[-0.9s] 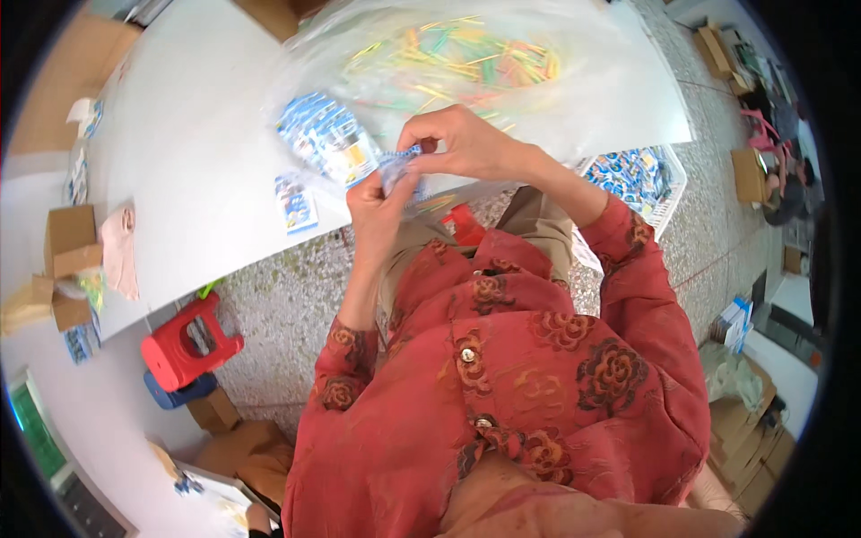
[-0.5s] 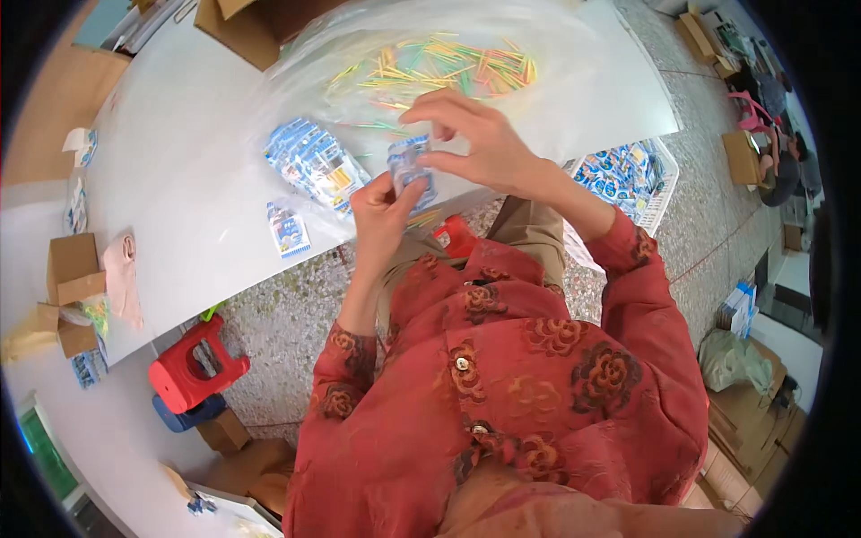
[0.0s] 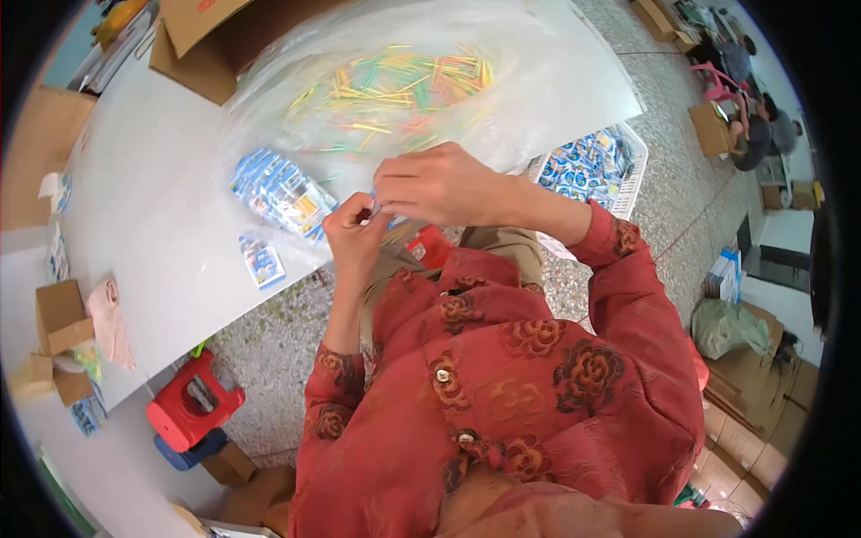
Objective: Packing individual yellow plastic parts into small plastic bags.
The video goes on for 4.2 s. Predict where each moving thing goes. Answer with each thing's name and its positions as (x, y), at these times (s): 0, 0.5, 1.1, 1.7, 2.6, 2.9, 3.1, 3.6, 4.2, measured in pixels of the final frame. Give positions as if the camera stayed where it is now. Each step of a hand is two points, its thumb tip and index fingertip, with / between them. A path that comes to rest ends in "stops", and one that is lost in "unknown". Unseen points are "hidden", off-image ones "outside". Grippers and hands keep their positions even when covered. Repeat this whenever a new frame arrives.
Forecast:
small blue-and-white plastic bag: (375, 208) (381, 189) (375, 194) (377, 197) (397, 170) (396, 176) (395, 172) (387, 138) (379, 121)
bunch of yellow and green plastic sticks: hidden hidden hidden (455, 50) (431, 101) (413, 132) (402, 126) (384, 104) (380, 130)
left hand: (390, 204)/(380, 209) (388, 203)/(376, 219) (384, 209)/(380, 213) (387, 213)/(380, 203) (403, 187)/(395, 192) (406, 187)/(399, 186) (405, 176)/(398, 179) (398, 147)/(398, 134) (350, 141)/(358, 135)
right hand: (396, 200)/(389, 192) (448, 72)/(445, 53) (452, 74)/(451, 59) (449, 61)/(456, 57) (407, 127)/(400, 116) (400, 156)/(395, 143) (395, 152)/(392, 139) (389, 109)/(364, 100) (394, 110)/(398, 115)

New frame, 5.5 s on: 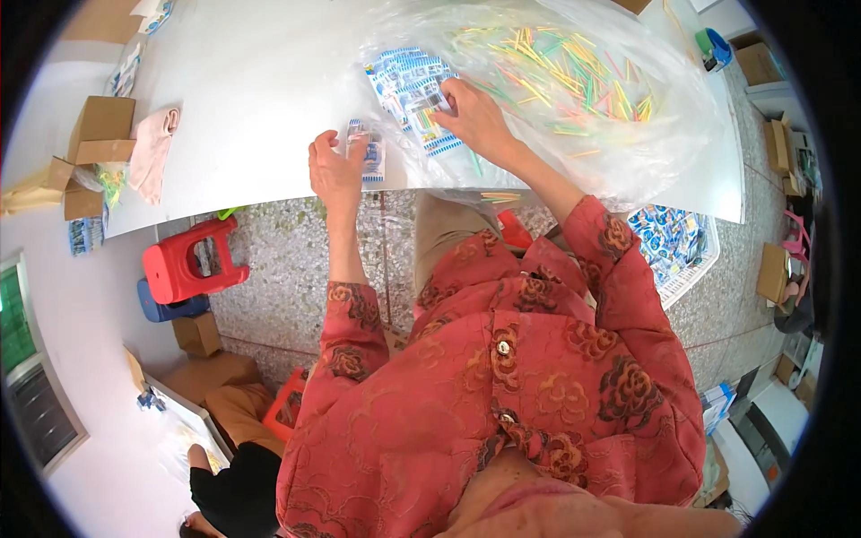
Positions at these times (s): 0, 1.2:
small blue-and-white plastic bag: (430, 118) (438, 95)
bunch of yellow and green plastic sticks: (428, 125) (434, 99)
right hand: (434, 115)/(448, 99) (438, 147)/(437, 121)

